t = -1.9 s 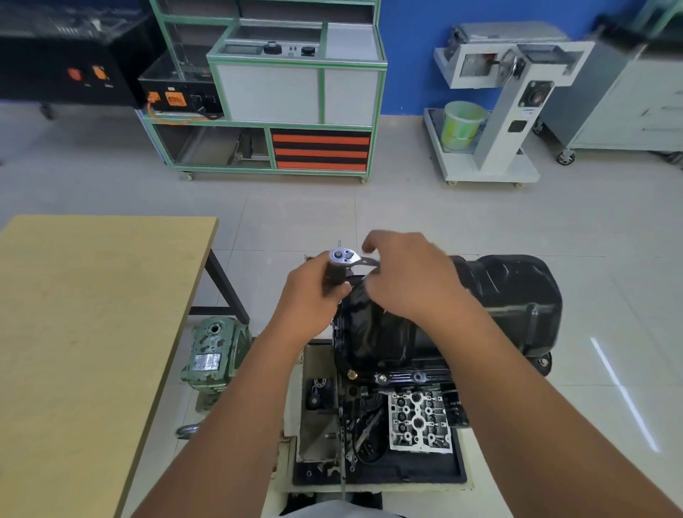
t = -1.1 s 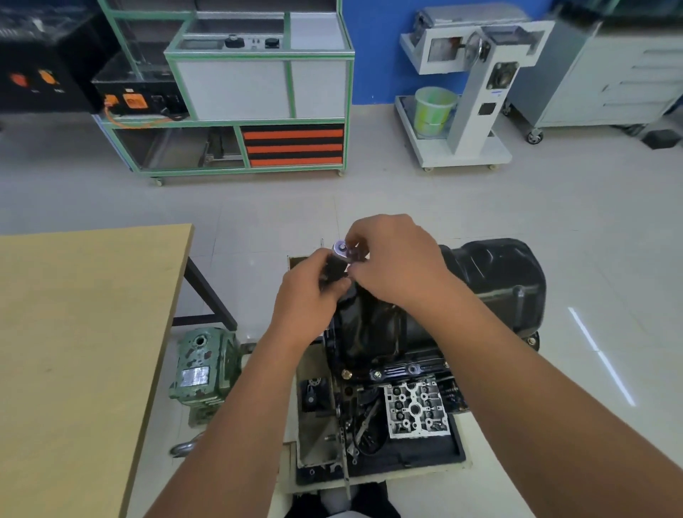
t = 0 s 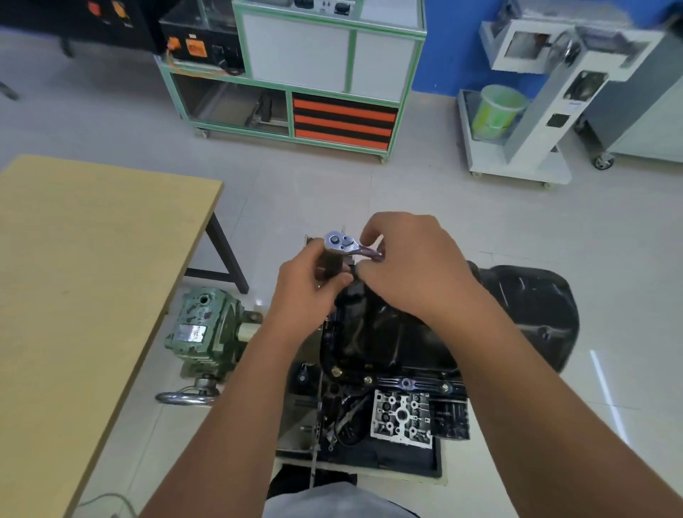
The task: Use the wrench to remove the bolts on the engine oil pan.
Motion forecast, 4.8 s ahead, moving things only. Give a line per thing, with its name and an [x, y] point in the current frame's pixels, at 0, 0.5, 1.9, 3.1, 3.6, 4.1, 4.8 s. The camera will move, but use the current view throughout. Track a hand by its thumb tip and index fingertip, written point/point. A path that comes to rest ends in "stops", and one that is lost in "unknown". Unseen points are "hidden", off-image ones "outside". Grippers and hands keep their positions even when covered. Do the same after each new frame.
ratchet wrench with red handle and socket extension: [344, 245] [350, 235] [359, 273] [391, 279] [385, 271] [376, 252] [371, 252]
left hand: [346, 276]/[344, 254] [354, 274]/[353, 253] [320, 301]/[329, 288] [332, 338]/[335, 317] [330, 334]/[335, 311] [325, 274]/[334, 263] [331, 268]/[340, 267]
right hand: [364, 261]/[359, 247] [367, 251]/[359, 227] [366, 259]/[364, 249] [409, 265]/[413, 268] [403, 256]/[408, 258] [386, 232]/[393, 237] [383, 232]/[388, 239]

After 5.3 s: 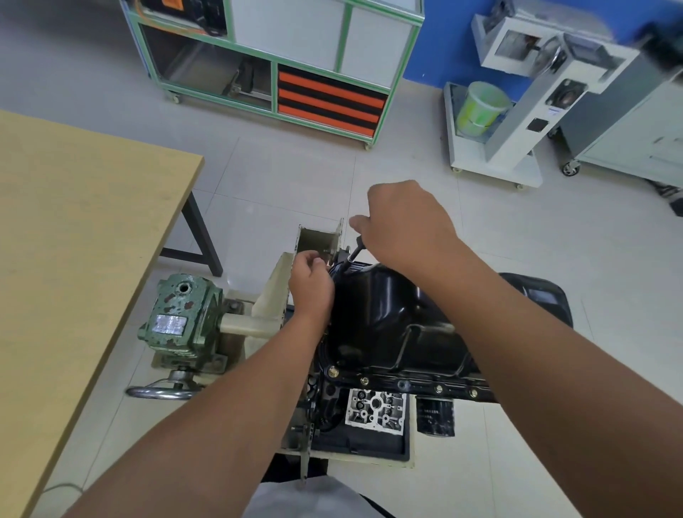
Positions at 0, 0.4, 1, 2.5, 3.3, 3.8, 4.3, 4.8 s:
ratchet wrench with red handle and socket extension: [359, 246] [355, 252] [379, 243] [393, 203] [386, 211] [380, 219] [378, 214] [375, 217]
left hand: [317, 263]/[321, 254] [323, 267]/[327, 255] [382, 203]/[396, 223] [394, 195]/[402, 215] [387, 240]/[398, 214] [380, 250]/[380, 233] [375, 244]/[374, 235] [355, 251]/[370, 239]
right hand: [358, 211]/[383, 223] [375, 218]/[385, 222] [392, 179]/[388, 186] [400, 184]/[387, 205] [401, 231]/[394, 219] [411, 231]/[397, 224] [399, 242]/[385, 237] [412, 231]/[398, 206]

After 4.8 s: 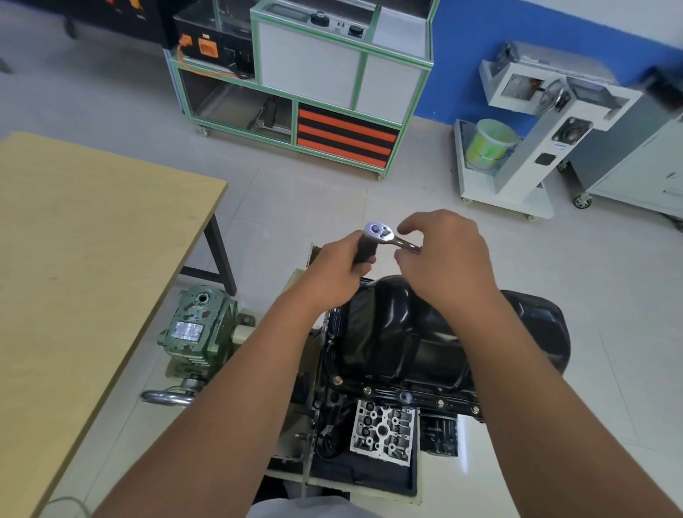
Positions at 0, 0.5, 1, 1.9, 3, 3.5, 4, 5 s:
ratchet wrench with red handle and socket extension: [380, 234] [390, 235] [387, 230] [389, 225] [382, 209] [381, 224] [383, 210] [379, 225]
left hand: [362, 265]/[375, 255] [375, 264]/[380, 258] [375, 268]/[374, 263] [370, 266]/[371, 263] [353, 271]/[363, 269] [358, 274]/[360, 272] stops
right hand: [412, 246]/[400, 224] [390, 265]/[397, 255] [414, 250]/[398, 230] [410, 253]/[399, 235] [433, 231]/[412, 220] [426, 233]/[407, 232] [367, 204]/[391, 231] [363, 223]/[394, 242]

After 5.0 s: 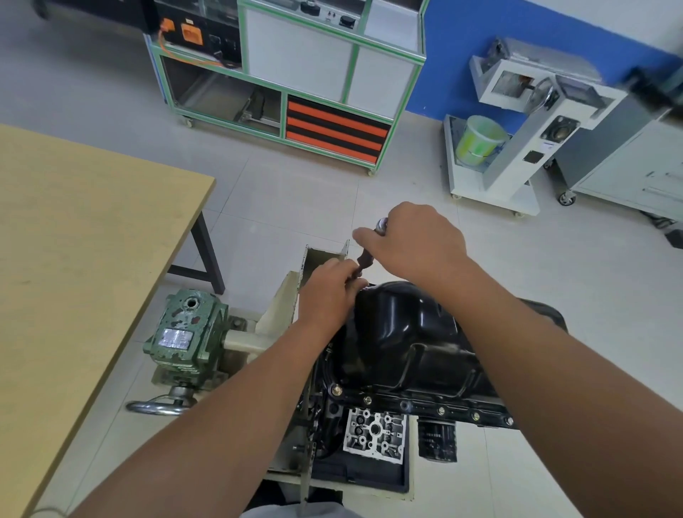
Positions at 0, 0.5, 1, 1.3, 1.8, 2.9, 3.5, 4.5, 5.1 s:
ratchet wrench with red handle and socket extension: [380, 229] [380, 231] [388, 234] [385, 237] [388, 234] [384, 234] [382, 237] [386, 235] [380, 243]
left hand: [362, 280]/[356, 278] [378, 261]/[389, 247] [388, 260]/[390, 250] [388, 261]/[390, 252] [371, 262]/[376, 250] [377, 259]/[372, 245] [369, 259]/[383, 245] [364, 263]/[383, 243] [375, 274]/[381, 257]
right hand: [365, 228]/[398, 248] [369, 243]/[388, 241] [366, 240]/[398, 256] [368, 248]/[393, 250] [375, 267]/[393, 258] [441, 244]/[410, 237] [400, 295]/[406, 298] [447, 250]/[423, 248] [417, 247]/[406, 245]

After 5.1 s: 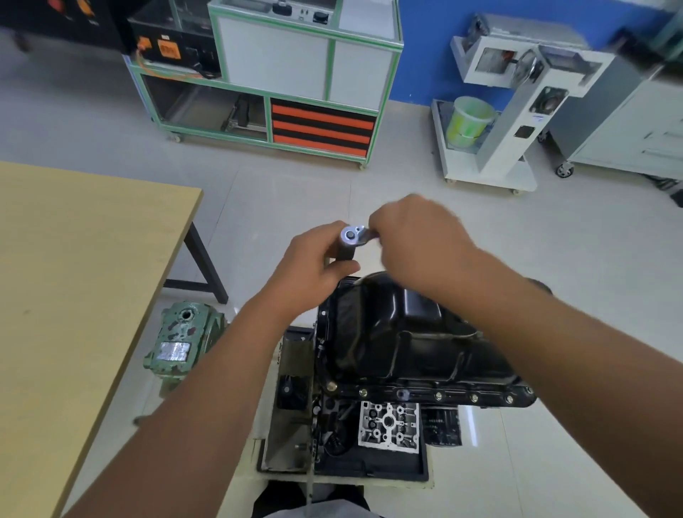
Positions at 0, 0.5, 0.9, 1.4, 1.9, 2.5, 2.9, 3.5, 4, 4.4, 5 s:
ratchet wrench with red handle and socket extension: [354, 236] [358, 228] [362, 226] [339, 226] [366, 231] [352, 230] [347, 221] [364, 222] [361, 230] [365, 236] [359, 233]
left hand: [354, 268]/[357, 250] [351, 258]/[362, 240] [349, 259]/[359, 235] [341, 258]/[348, 240] [348, 259]/[364, 238] [348, 263]/[358, 246] [348, 258]/[351, 250] [350, 262]/[365, 246] [354, 266]/[360, 252] [353, 270]/[362, 255] [344, 269]/[352, 270]
right hand: [389, 236]/[379, 235] [390, 247]/[388, 247] [413, 217]/[396, 219] [387, 221]/[382, 218] [391, 247]/[387, 238] [398, 254]/[382, 251] [384, 269]/[374, 261] [355, 267]/[374, 264] [393, 259]/[382, 258] [418, 240]/[403, 231] [336, 229]/[363, 236]

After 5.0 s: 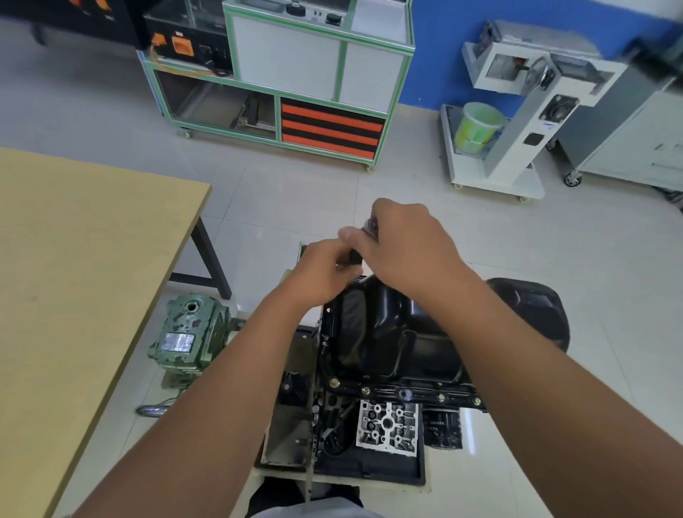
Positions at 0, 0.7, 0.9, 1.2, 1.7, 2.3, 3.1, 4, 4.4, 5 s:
ratchet wrench with red handle and socket extension: [368, 230] [367, 243] [367, 255] [370, 258] [369, 260] [368, 257] [454, 271] [433, 287] [430, 285] [435, 287]
left hand: [351, 267]/[360, 267] [331, 281]/[342, 276] [332, 282]/[337, 273] [331, 281]/[335, 271] [332, 284]/[342, 274] [332, 285]/[346, 275] [318, 306]/[322, 308] [328, 338]/[332, 325] [328, 329]/[336, 319] [330, 331]/[334, 325]
right hand: [347, 225]/[373, 233] [366, 241]/[352, 230] [366, 233]/[376, 232] [362, 234]/[380, 233] [370, 238]/[373, 227] [360, 231]/[366, 212] [438, 273]/[454, 260] [418, 288]/[435, 279] [417, 286]/[437, 269] [423, 289]/[441, 273]

